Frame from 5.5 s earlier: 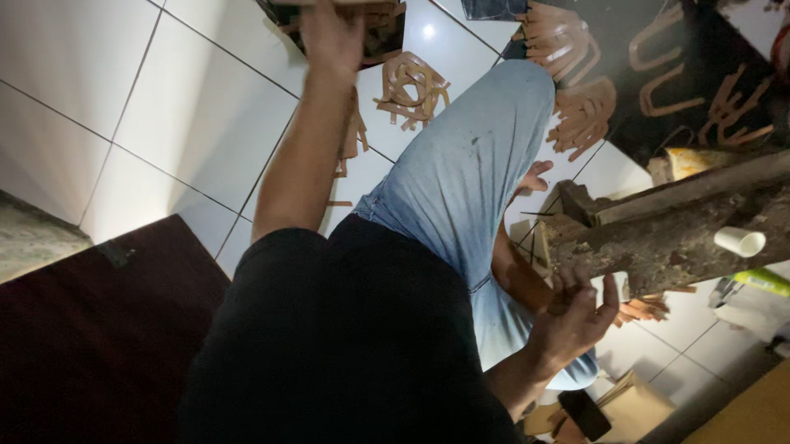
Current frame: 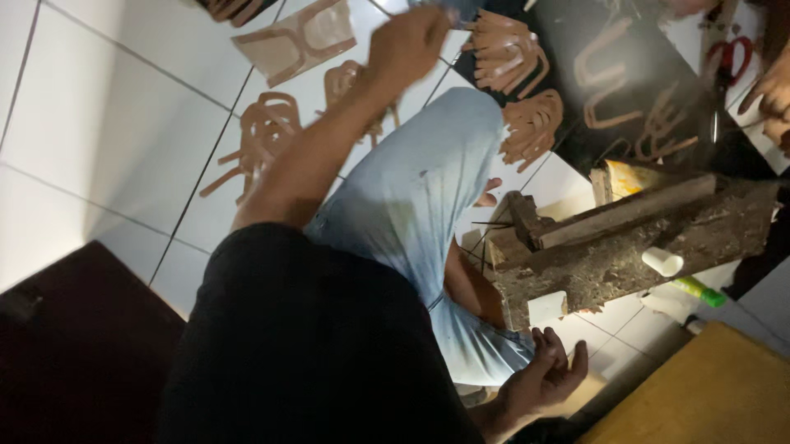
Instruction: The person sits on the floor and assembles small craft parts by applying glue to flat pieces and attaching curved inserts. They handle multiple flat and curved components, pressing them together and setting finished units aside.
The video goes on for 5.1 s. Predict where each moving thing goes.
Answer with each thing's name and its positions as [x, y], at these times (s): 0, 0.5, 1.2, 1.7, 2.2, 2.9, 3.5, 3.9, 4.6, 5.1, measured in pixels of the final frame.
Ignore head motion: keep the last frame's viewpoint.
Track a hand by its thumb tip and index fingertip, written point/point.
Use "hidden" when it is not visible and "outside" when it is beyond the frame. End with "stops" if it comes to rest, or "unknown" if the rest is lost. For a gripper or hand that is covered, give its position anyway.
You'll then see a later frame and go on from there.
black leather panel: hidden hidden [526, 100] [541, 305] [557, 306] [589, 341] [599, 363] [605, 365] [609, 371] [592, 357]
right hand: [552, 349]/[583, 344] [547, 349]/[580, 349] [595, 384]/[624, 389] [647, 335]/[676, 334] [663, 350]/[680, 346] [658, 417]/[640, 393] [631, 416]/[621, 380] [600, 413]/[585, 382] [562, 387]/[562, 369] [561, 389]/[563, 373]

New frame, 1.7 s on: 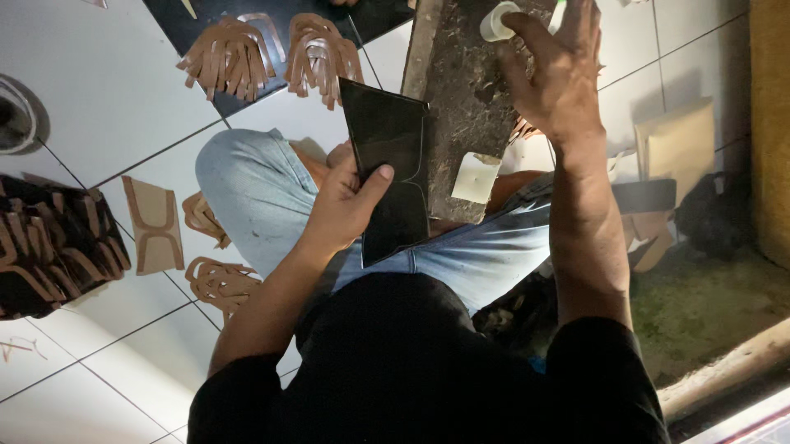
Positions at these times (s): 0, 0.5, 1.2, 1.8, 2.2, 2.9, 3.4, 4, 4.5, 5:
black leather panel: [390, 170] [389, 161] [410, 164] [429, 170] [427, 169] [426, 174] [420, 175] [412, 170] [408, 156] [459, 169]
left hand: [387, 172]/[394, 152] [387, 162]/[394, 149] [403, 164]/[415, 146] [421, 187]/[428, 188] [419, 184]/[428, 184] [420, 180]/[434, 168] [407, 174]/[421, 174] [389, 149]/[405, 123] [374, 134]/[386, 103] [375, 180]/[369, 129]
right hand: [504, 53]/[511, 21] [523, 46]/[526, 24] [530, 132]/[508, 129] [510, 164]/[483, 143] [487, 195]/[467, 180] [457, 209]/[444, 195] [463, 208]/[452, 195] [461, 233]/[453, 214] [466, 253]/[455, 227] [521, 170]/[577, 112]

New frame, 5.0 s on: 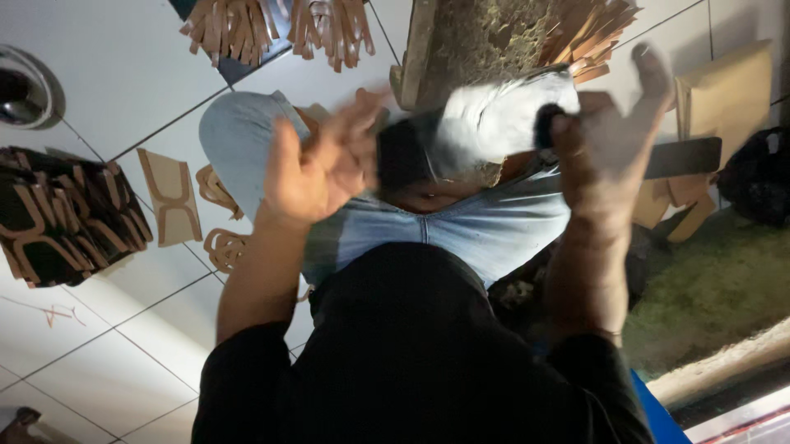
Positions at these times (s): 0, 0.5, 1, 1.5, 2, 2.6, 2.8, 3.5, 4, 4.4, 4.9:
black leather panel: [475, 130] [412, 131] [415, 110] [431, 109] [436, 122] [444, 120] [448, 117] [439, 112] [431, 110] [425, 110] [418, 116]
left hand: [382, 142]/[375, 86] [400, 183]/[389, 108] [404, 155]/[383, 78] [409, 166]/[412, 91] [411, 181]/[413, 97] [414, 182]/[417, 96] [416, 182]/[419, 97] [414, 173]/[403, 85] [415, 158]/[390, 72] [416, 146]/[401, 66] [428, 143]/[412, 68]
right hand: [545, 128]/[616, 57] [552, 6]/outside outside [569, 15]/[535, 3] [522, 74]/[494, 55] [482, 146]/[473, 128] [477, 153]/[470, 136] [478, 150]/[462, 137] [477, 179]/[464, 163] [474, 216]/[466, 193] [505, 214]/[500, 201]

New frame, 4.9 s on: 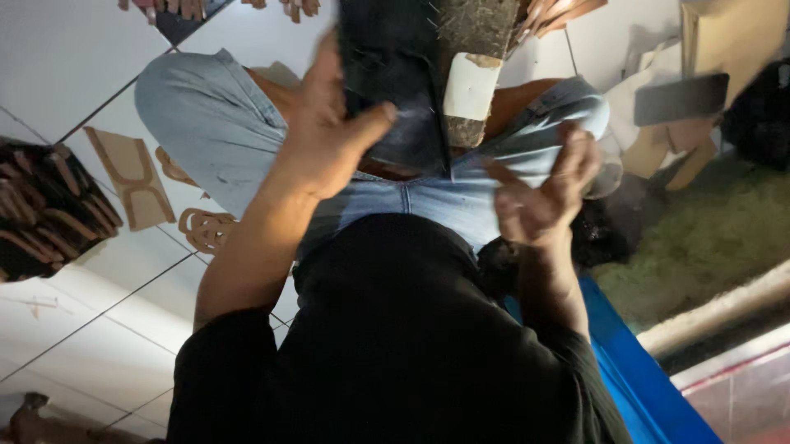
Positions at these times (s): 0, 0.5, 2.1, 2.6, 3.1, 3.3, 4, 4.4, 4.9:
black leather panel: [395, 68] [401, 50] stops
long tan U-shaped strip: hidden hidden hidden hidden hidden [335, 19] [397, 49] [391, 40] [389, 41]
left hand: [400, 111]/[370, 16] [155, 10]/[148, 22] unknown
right hand: [496, 186]/[491, 169] [544, 151]/[532, 117] [520, 112]/[542, 84] [513, 107]/[533, 80] [485, 105]/[501, 77] [417, 115]/[487, 43] [439, 35]/outside [412, 21]/outside [408, 34]/outside

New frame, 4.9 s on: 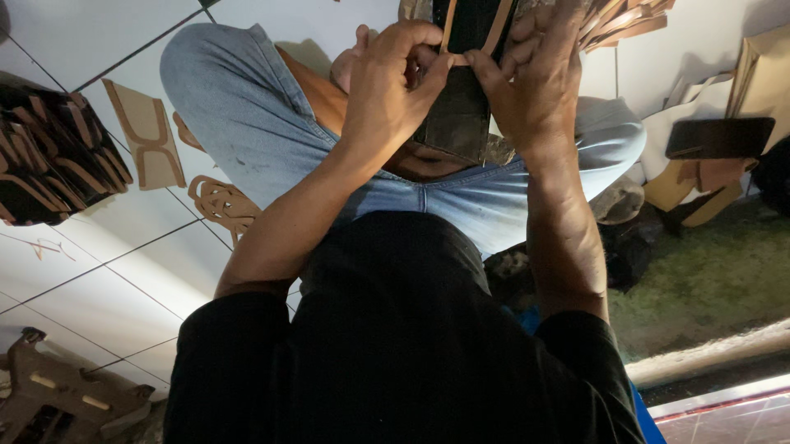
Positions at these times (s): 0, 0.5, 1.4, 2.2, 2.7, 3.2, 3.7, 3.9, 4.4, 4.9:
long tan U-shaped strip: [462, 59] [460, 57] [461, 58] [501, 24] [504, 29] [506, 28] [466, 59] [460, 56] [468, 58] [467, 56]
left hand: [443, 57]/[436, 43] [446, 53]/[420, 22] [459, 57]/[448, 6] [481, 104]/[483, 56] [480, 110]/[479, 67] [482, 110]/[477, 68] [420, 18]/outside [443, 4]/[434, 10] [452, 48]/[426, 11] [449, 28]/[428, 7]
right hand: [479, 51]/outside [474, 55]/outside [479, 61]/outside [543, 24]/outside [536, 29]/outside [535, 22]/outside [542, 48]/outside [499, 67]/[534, 23] [494, 76]/[518, 35] [506, 83]/[537, 44]

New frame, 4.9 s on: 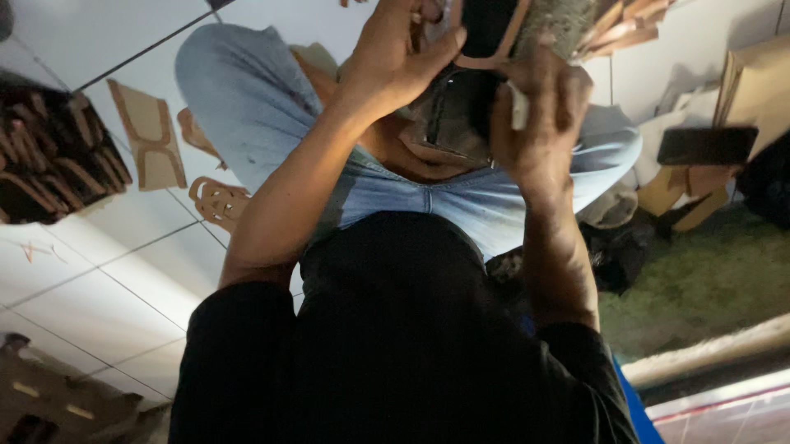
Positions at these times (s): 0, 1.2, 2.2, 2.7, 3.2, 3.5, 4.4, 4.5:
long tan U-shaped strip: [478, 62] outside stops
short tan U-shaped strip: hidden hidden [174, 141] [175, 130] [8, 275] [272, 237] [517, 68] [516, 57]
left hand: [462, 34]/[441, 13] [322, 200]/[312, 173] unknown
right hand: [514, 89]/[547, 52] [455, 192]/[477, 137] [447, 186]/[460, 150] [444, 186]/[456, 150] [429, 202]/[448, 165] [386, 198]/[412, 241] [540, 95]/[617, 25] [540, 88]/[615, 21]

